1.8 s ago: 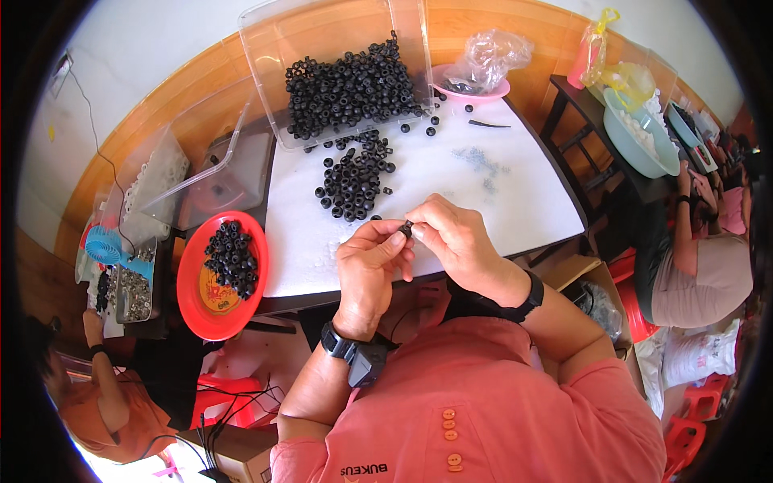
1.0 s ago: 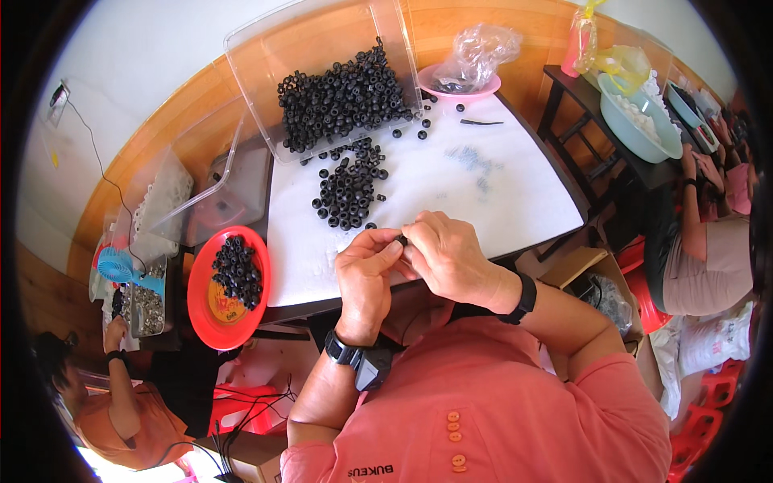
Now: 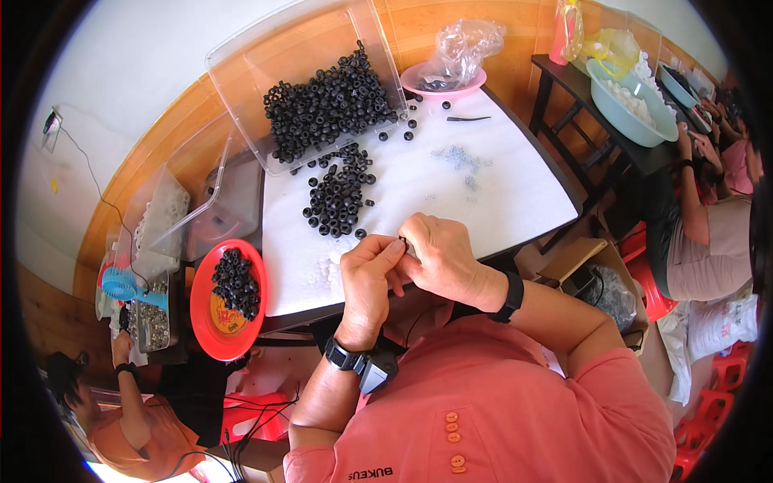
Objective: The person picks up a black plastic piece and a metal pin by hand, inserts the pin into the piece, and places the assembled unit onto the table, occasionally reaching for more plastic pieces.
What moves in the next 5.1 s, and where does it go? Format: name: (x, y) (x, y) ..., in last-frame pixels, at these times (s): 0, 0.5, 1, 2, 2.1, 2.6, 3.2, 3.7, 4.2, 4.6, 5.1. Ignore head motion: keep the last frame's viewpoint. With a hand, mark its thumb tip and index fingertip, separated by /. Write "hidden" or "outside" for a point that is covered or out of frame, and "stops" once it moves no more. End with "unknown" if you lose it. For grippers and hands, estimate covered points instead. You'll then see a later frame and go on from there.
thin metal pin: hidden hidden hidden hidden hidden hidden (439, 233) (452, 221) (447, 217) (443, 214) (442, 221)
left hand: (396, 242)/(406, 247) (397, 244)/(406, 251) (398, 257)/(408, 243) (411, 243)/(413, 236) (412, 244)/(412, 237) (416, 248)/(414, 245) (245, 276)/(238, 269) (418, 205)/(422, 191) (432, 212)/(437, 218) (383, 237)/(332, 187) (372, 211)/(320, 164)
right hand: (402, 250)/(411, 239) (402, 254)/(411, 246) (417, 239)/(415, 235) (425, 229)/(424, 229) (424, 229)/(424, 228) (424, 237)/(423, 235) (443, 236)/(447, 231) (454, 223)/(456, 217) (443, 223)/(439, 209) (443, 221)/(447, 213) (444, 227)/(448, 219)

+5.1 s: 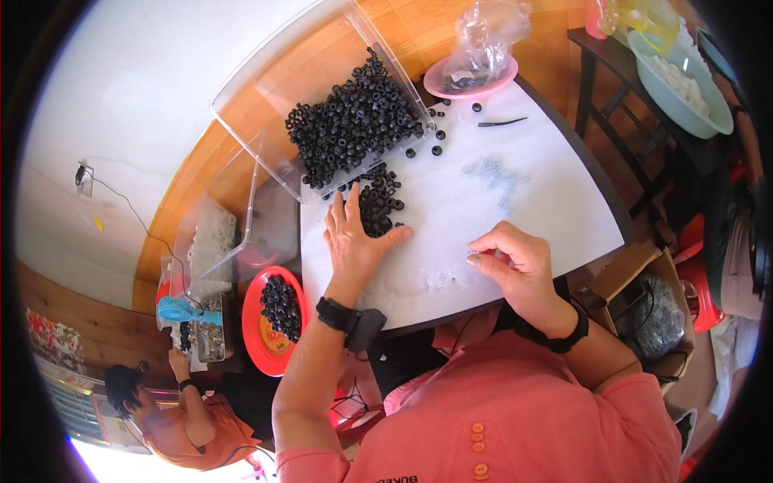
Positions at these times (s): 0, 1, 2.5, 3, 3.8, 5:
black plastic bead: hidden hidden hidden (424, 257) (421, 282) (395, 273)
left hand: (408, 232)/(350, 186) (404, 235)/(400, 201) (394, 256)/(388, 249) (420, 267)/(420, 256) (412, 281)/(419, 270) (393, 277)/(397, 268)
right hand: (475, 259)/(478, 250) (475, 258)/(478, 252) (477, 253)/(482, 249) (474, 254)/(475, 248) (428, 297)/(410, 280) (451, 238)/(455, 234)

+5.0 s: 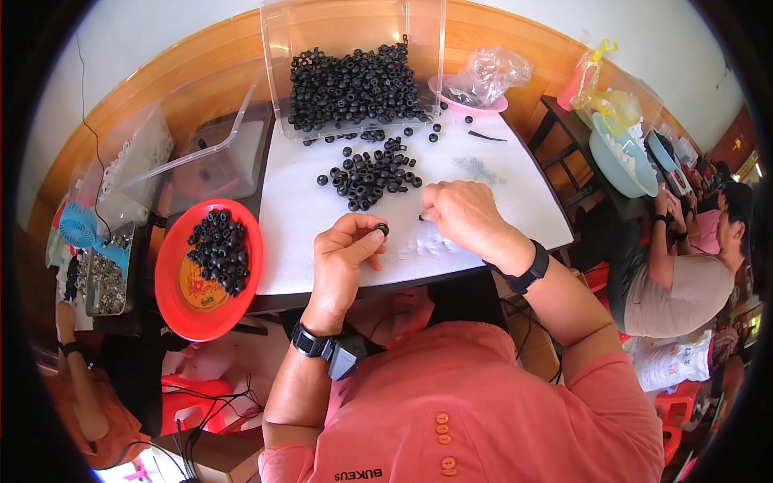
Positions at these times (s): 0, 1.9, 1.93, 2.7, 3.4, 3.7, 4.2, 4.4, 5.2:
black plastic bead: (382, 229) (393, 194) (393, 196) (390, 205) (414, 214) (413, 213) (413, 217) (417, 218) (417, 223)
left hand: (379, 232)/(384, 225) (384, 195)/(395, 192) (384, 195)/(395, 191) (384, 209)/(390, 199) (408, 217)/(412, 207) (408, 218)/(412, 210) (410, 220)/(413, 213) (412, 222)/(414, 216) (410, 225)/(411, 220)
right hand: (431, 213)/(434, 211) (390, 265)/(397, 259) (390, 263)/(397, 258) (388, 270)/(395, 267) (420, 204)/(427, 196) (419, 208)/(423, 202) (422, 213)/(430, 210) (430, 214)/(432, 210) (427, 225)/(428, 217)

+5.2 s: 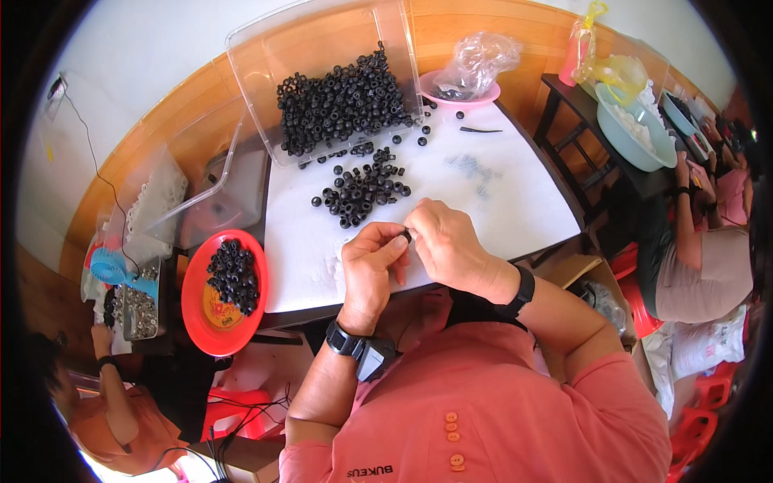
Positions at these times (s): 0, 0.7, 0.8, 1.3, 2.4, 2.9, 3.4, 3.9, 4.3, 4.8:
black plastic bead: (407, 234) (417, 242) (417, 243) (415, 249) hidden hidden hidden hidden (416, 249) (419, 249)
left hand: (401, 237)/(403, 232) (408, 242)/(414, 243) (409, 243)/(416, 247) (406, 246)/(414, 254) (406, 263)/(415, 250) (414, 264)/(422, 248) (415, 251)/(419, 240) (414, 245)/(413, 243) stops
right hand: (417, 236)/(414, 228) (418, 249)/(427, 237) (418, 251)/(428, 238) (410, 254)/(423, 240) (418, 246)/(421, 244) (426, 255)/(423, 244) (427, 238)/(425, 231) (426, 238)/(426, 234) stops

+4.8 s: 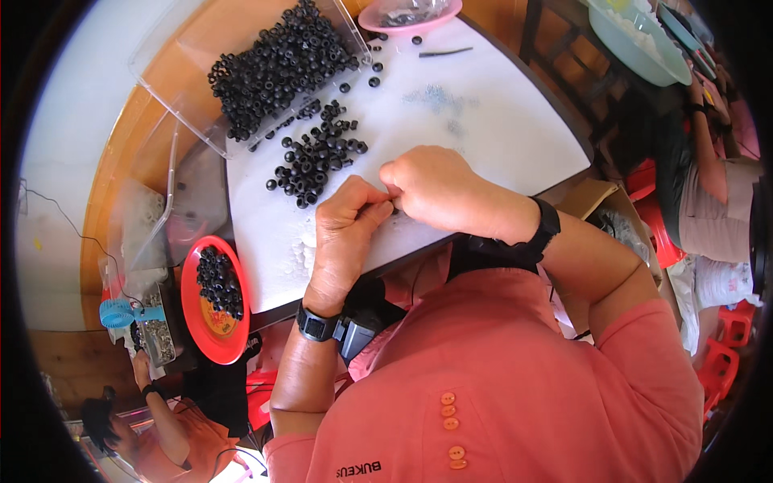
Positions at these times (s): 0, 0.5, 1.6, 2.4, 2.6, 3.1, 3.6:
black plastic bead: (394, 210) hidden (390, 192) (227, 276) hidden hidden hidden
thin metal pin: hidden hidden (391, 176) (416, 183) (416, 180) (425, 177) hidden
left hand: (387, 207)/(387, 204) (395, 206)/(392, 206) (378, 185)/(386, 185) (235, 266)/(228, 263) (271, 424)/(282, 408) outside (478, 128)/(453, 80)
right hand: (400, 200)/(401, 195) (408, 203)/(408, 203) (399, 182)/(401, 181) (422, 185)/(422, 181) (422, 186)/(422, 181) (428, 181)/(429, 177) (485, 153)/(495, 120)

